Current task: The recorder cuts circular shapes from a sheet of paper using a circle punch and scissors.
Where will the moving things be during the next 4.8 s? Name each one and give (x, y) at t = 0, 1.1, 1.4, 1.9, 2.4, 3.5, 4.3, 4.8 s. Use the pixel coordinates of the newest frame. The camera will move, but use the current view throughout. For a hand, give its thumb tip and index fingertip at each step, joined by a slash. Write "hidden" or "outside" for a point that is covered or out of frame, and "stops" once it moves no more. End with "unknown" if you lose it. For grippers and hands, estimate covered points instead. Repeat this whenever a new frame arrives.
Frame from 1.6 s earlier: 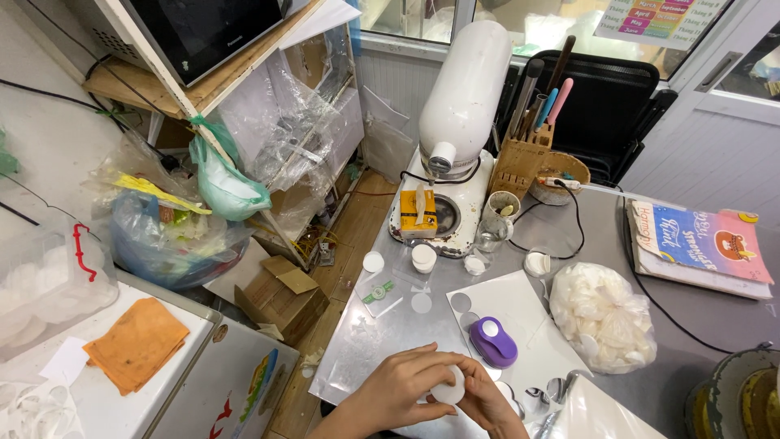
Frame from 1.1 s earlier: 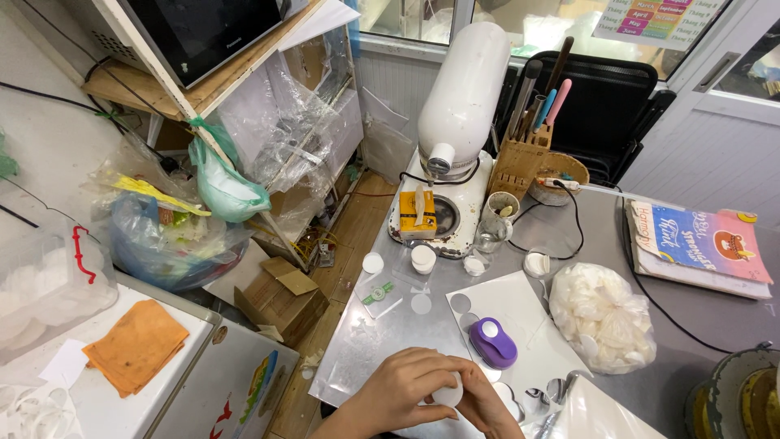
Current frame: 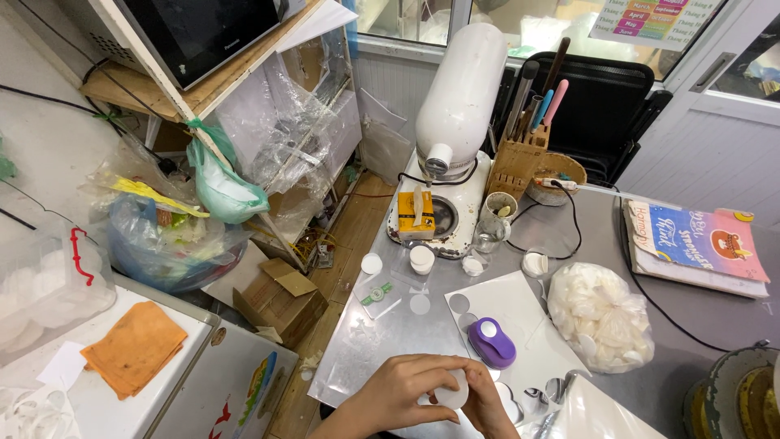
white paper circle: (451, 389) (449, 381) (446, 384) (451, 382) (501, 365) (558, 251) (559, 258) (537, 256)
left hand: (456, 419)/(445, 389) (452, 408)/(441, 380) (453, 413)/(441, 385) (454, 404)/(446, 381) (505, 377)/(503, 354) (527, 273)/(520, 257) (535, 264)/(530, 264) (529, 265)/(526, 266)
right hand: (470, 370)/(437, 372) (479, 376)/(439, 375) (468, 382)/(441, 380) (473, 388)/(440, 375) (518, 376)/(491, 350) (559, 250)/(562, 255) (565, 257)/(565, 256) (546, 261)/(541, 260)

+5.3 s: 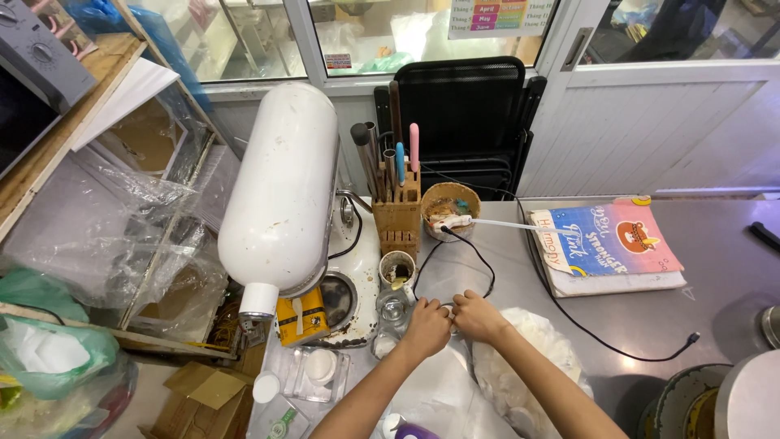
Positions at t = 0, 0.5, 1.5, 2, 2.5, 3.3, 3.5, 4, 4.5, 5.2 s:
left hand: (446, 328)/(443, 329) (445, 330)/(443, 329) outside outside outside outside outside outside outside outside
right hand: (460, 327)/(464, 325) (458, 321)/(460, 311) outside outside outside outside outside outside outside outside

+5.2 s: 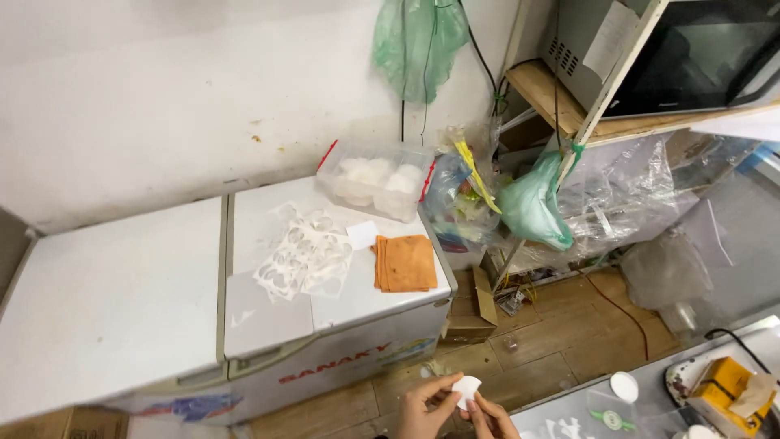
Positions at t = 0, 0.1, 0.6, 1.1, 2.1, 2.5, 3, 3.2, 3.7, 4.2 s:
notched white paper circle: (466, 389) (454, 384) (451, 402) outside outside outside outside outside outside outside
left hand: (458, 397)/(459, 375) (446, 391)/(448, 370) (442, 400)/(451, 382) outside/(491, 423) outside outside outside outside outside outside
right hand: (472, 405)/(476, 396) (461, 401)/(465, 392) outside outside outside outside outside outside outside outside

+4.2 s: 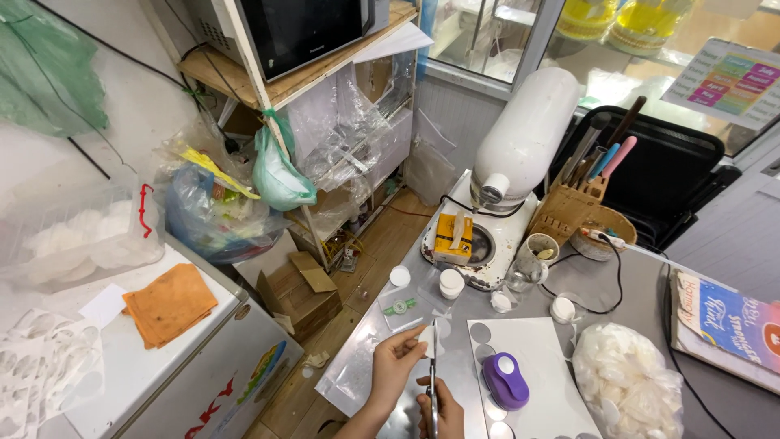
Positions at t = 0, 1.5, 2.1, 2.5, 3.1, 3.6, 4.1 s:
purple circle punch: (505, 379) (505, 379) (492, 381) (514, 391) (545, 397) (538, 395) (532, 393)
white paper sheet with punched holes: (533, 374) (533, 374) (526, 379) (542, 359) (518, 376) (498, 357) (470, 362)
metal scissors: (433, 384) (445, 398) (445, 398) (445, 398) hidden hidden hidden
left hand: (426, 346)/(425, 326) (495, 307)/(493, 307) (494, 338)/(481, 325) (510, 331)/(506, 326) (479, 335)/(468, 315) (423, 257)/(474, 275) (461, 344)/(454, 331)
right hand: (417, 394)/(419, 382) (461, 409)/(471, 392) (479, 401)/(508, 372) (498, 408)/(533, 387) (529, 391)/(546, 372) (519, 376)/(514, 365) (508, 376)/(505, 368)

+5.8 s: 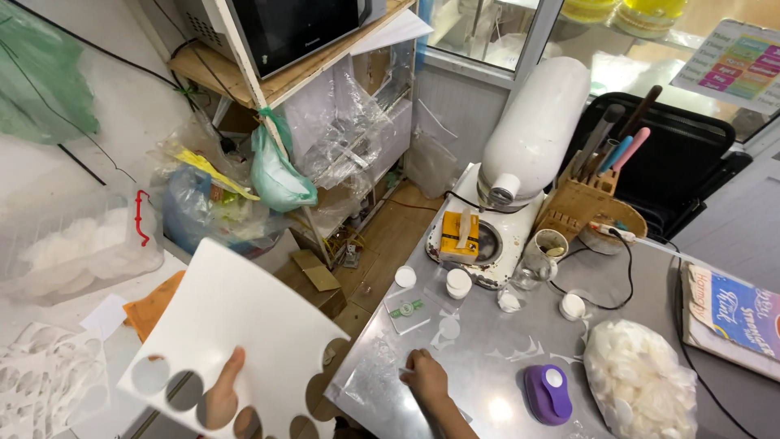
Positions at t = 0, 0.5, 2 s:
white paper sheet with punched holes: (244, 341) (227, 335) (529, 377)
left hand: (239, 349)/(252, 342) (226, 338)/(246, 346) (487, 363)/(488, 373)
right hand: (404, 377)/(413, 363) (446, 330)/(461, 319) (555, 414)/(558, 400)

